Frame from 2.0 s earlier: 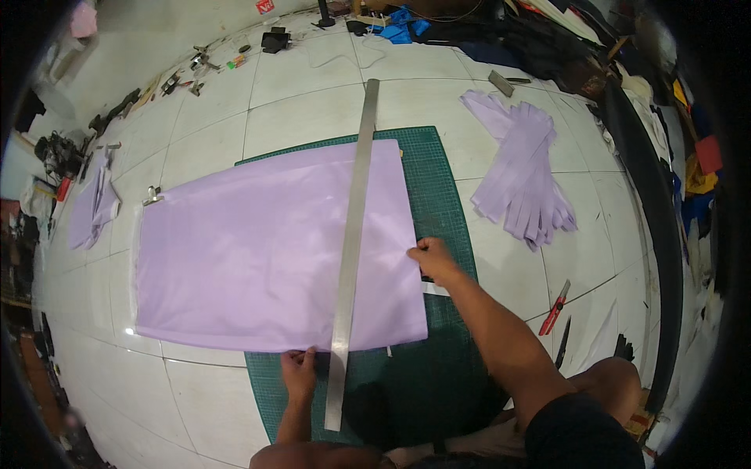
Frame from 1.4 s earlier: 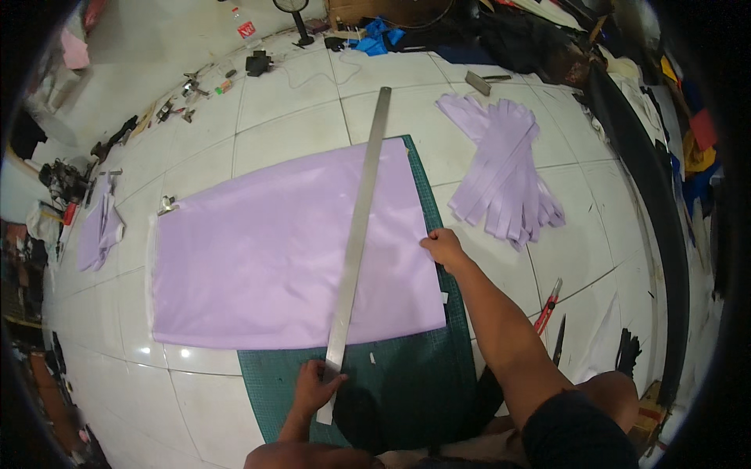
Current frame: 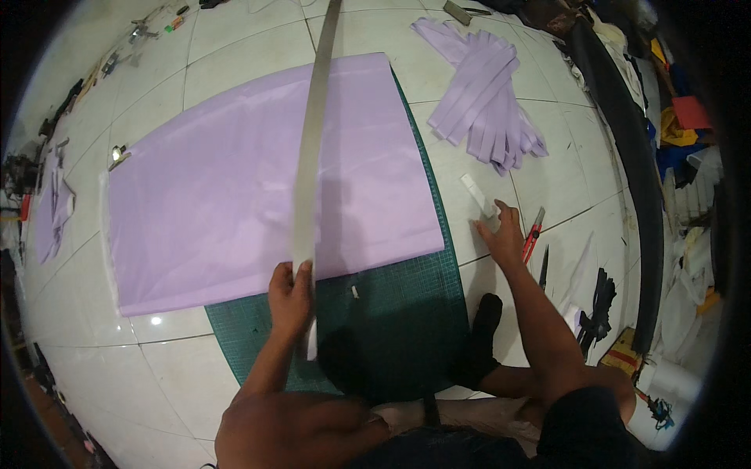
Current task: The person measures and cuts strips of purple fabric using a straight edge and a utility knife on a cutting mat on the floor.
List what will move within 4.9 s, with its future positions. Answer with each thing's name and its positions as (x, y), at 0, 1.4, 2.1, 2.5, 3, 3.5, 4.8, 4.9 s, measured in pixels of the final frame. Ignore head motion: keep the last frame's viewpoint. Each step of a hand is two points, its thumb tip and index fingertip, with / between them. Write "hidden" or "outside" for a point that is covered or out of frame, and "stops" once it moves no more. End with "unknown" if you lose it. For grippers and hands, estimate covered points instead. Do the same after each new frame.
large folded purple fabric sheet: (272, 188) (265, 184) (259, 192) (263, 188) (262, 183) (283, 189) (294, 168) (294, 168)
long metal ruler: (310, 158) (371, 133) stops
left hand: (304, 264)/(305, 272) (179, 300)/(184, 296) (197, 304)/(200, 302) (196, 297)/(200, 295) (181, 304)/(183, 298) (190, 301)/(195, 297) (267, 110)/(267, 76) (313, 91)/(317, 57)
right hand: (480, 223)/(497, 203) (414, 199)/(427, 198) (427, 196)/(433, 198) (433, 192)/(436, 197) (412, 192)/(421, 194) (431, 207)/(437, 206) (449, 209)/(439, 187) (438, 204)/(431, 185)

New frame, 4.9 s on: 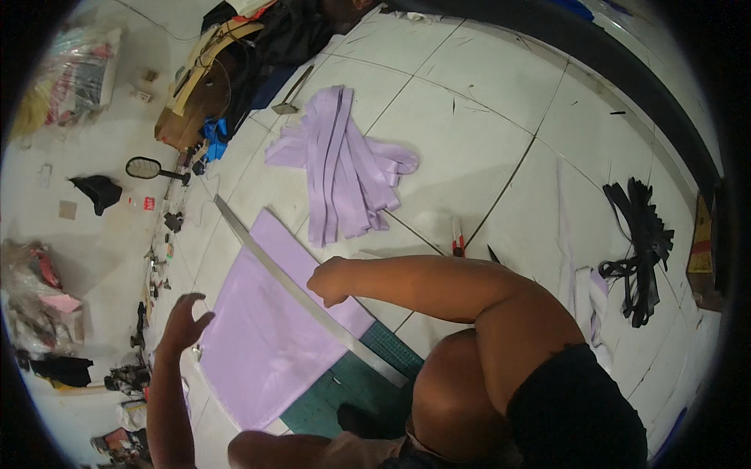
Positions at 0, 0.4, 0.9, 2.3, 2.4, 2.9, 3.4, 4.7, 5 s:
long metal ruler: (293, 291) (293, 291) (293, 291) (290, 270) (290, 270) (296, 261) (298, 260) (292, 257) (311, 271)
left hand: (210, 317)/(201, 299) (233, 313)/(225, 294) (270, 256)/(251, 247) (276, 255)/(259, 247) (273, 255)/(256, 247) (290, 265)/(276, 255) (287, 263)/(275, 255) (286, 241)/(270, 221) (286, 241)/(276, 223)
right hand: (331, 307)/(326, 293) (349, 317)/(345, 302) (364, 280)/(363, 269) (379, 368)/(390, 350) (380, 368)/(390, 350) (385, 356)/(393, 342) (390, 353)/(396, 339) (378, 350)/(387, 331) (381, 354)/(387, 329)

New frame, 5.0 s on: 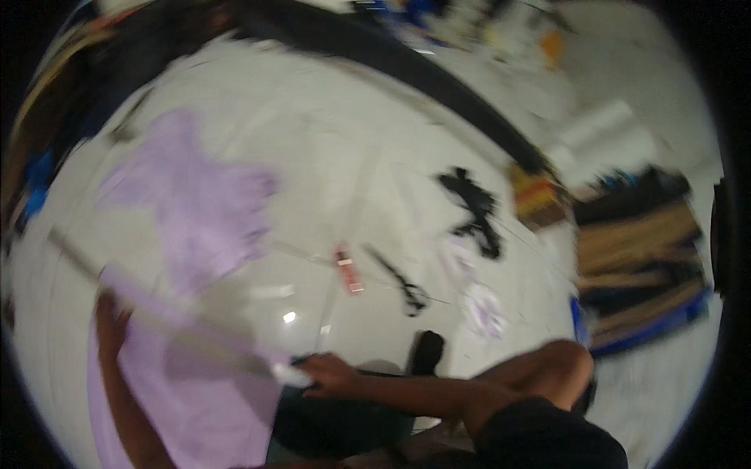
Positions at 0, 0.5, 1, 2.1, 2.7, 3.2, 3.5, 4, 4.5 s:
red utility knife: (347, 269) (347, 269) (347, 269) (347, 269) (347, 269) (345, 251) (347, 261) (328, 239) (332, 236)
dark flat sharpening stone: hidden hidden hidden (526, 182) (312, 232) (293, 225) stops
left hand: (129, 311)/(112, 290) (104, 300)/(93, 280) (121, 351)/(105, 331) (199, 441)/(173, 438) (191, 352)/(167, 347) stops
right hand: (309, 392)/(301, 364) (495, 276)/(498, 262) (533, 251)/(537, 258) (519, 187)/(533, 175) (319, 246)/(311, 208) (329, 259)/(352, 240) (341, 270)/(353, 262) (327, 240)/(327, 251) (328, 239)/(328, 247)

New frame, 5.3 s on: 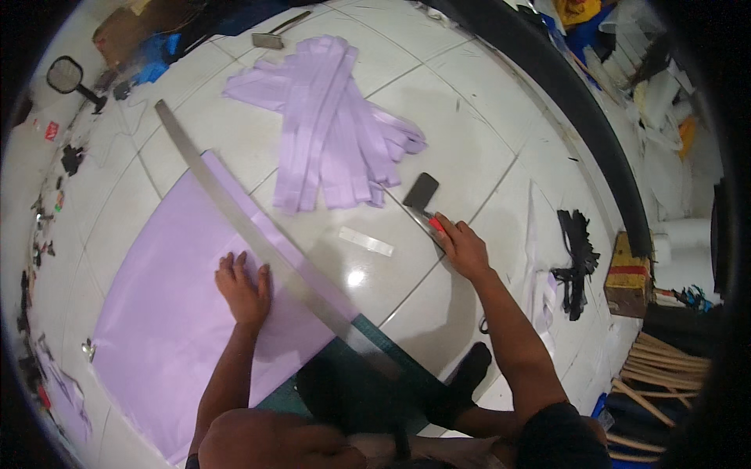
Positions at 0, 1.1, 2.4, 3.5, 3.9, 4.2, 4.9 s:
long metal ruler: (261, 246) (261, 246) (261, 246) (240, 208) stops
small white measuring strip: (366, 242) (373, 240) (232, 146) (239, 136) (240, 136) (241, 134) (232, 143)
red utility knife: (437, 225) (475, 255) stops
left hand: (263, 268)/(243, 254) (236, 205)/(213, 175) (222, 195)/(211, 181) (212, 198)/(199, 179) (211, 183)/(202, 166) (222, 170)/(212, 156) (220, 198)/(197, 172)
right hand: (448, 229)/(447, 211) (385, 254)/(396, 234) (242, 138)/(256, 131) (251, 127)/(264, 124) (253, 126)/(266, 122) (254, 125)/(266, 121) (242, 133)/(255, 129)

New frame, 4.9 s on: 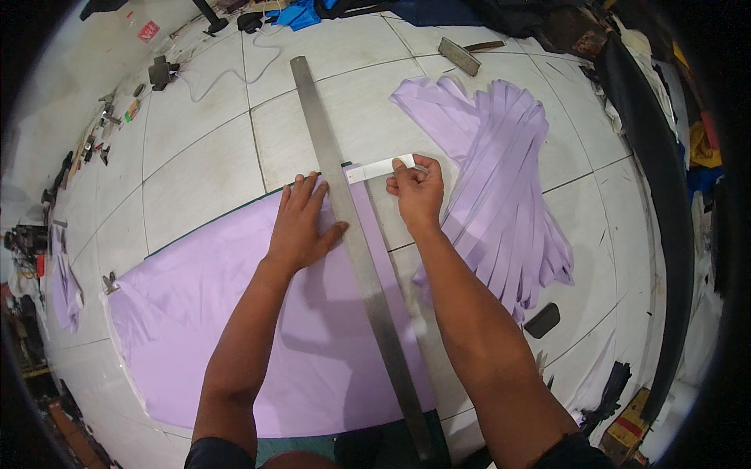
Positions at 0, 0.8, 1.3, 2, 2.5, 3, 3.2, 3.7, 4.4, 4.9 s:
long metal ruler: (358, 249) (362, 250) (358, 253) (376, 302) stops
small white measuring strip: (381, 168) (377, 168) (375, 169) (461, 388) (448, 400) (449, 399) (448, 398) (454, 403) (475, 415) (475, 415)
red utility knife: (536, 371) (536, 371) (536, 371) (536, 371) (536, 371) (536, 371) (536, 371) (536, 371) (532, 372) (454, 306)
left hand: (341, 226)/(323, 180) (345, 257)/(330, 186) (339, 258)/(325, 184) (341, 243)/(325, 170) (340, 244)/(321, 167) (341, 244)/(319, 167) (338, 241)/(317, 165) (332, 240)/(322, 165) (360, 276)/(341, 219) (365, 296)/(342, 211)
right hand: (398, 161)/(411, 160) (391, 162)/(405, 158) (388, 164)/(402, 159) (476, 377)/(485, 366) (458, 393)/(471, 381) (458, 391)/(470, 380) (458, 390)/(470, 379) (465, 394)/(475, 384) (526, 389)/(539, 382) (448, 337)/(455, 329)

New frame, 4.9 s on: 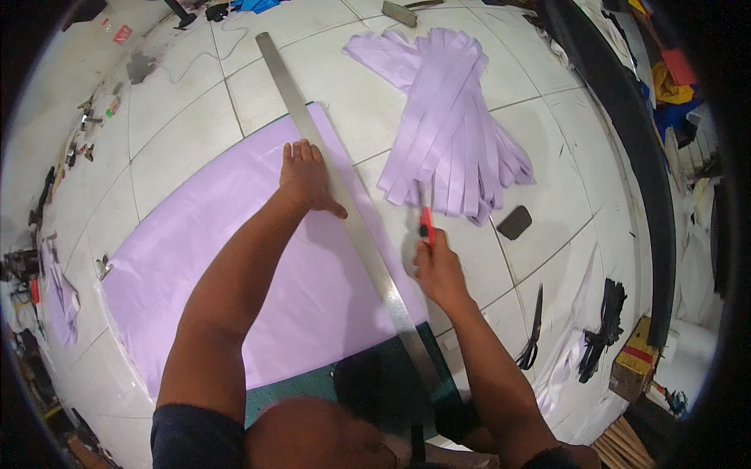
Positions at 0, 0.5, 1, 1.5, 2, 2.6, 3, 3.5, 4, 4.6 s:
red utility knife: (426, 225) (324, 132) (317, 126) (348, 182) (416, 325) (444, 339) (354, 193) (345, 184) (387, 272) (444, 363)
left hand: (339, 218)/(308, 146) (339, 221)/(319, 149) (341, 222)/(326, 152) (338, 220)/(309, 145) (337, 219)/(309, 143) (335, 218)/(311, 148) (340, 228)/(314, 154) unknown
right hand: (422, 244)/(427, 238) (324, 148)/(336, 144) (311, 140)/(325, 133) (353, 203)/(360, 191) (420, 341)/(429, 336) (447, 359)/(455, 351) (366, 224)/(373, 213) (351, 209)/(358, 199) (397, 295)/(403, 284) (451, 376)/(457, 368)

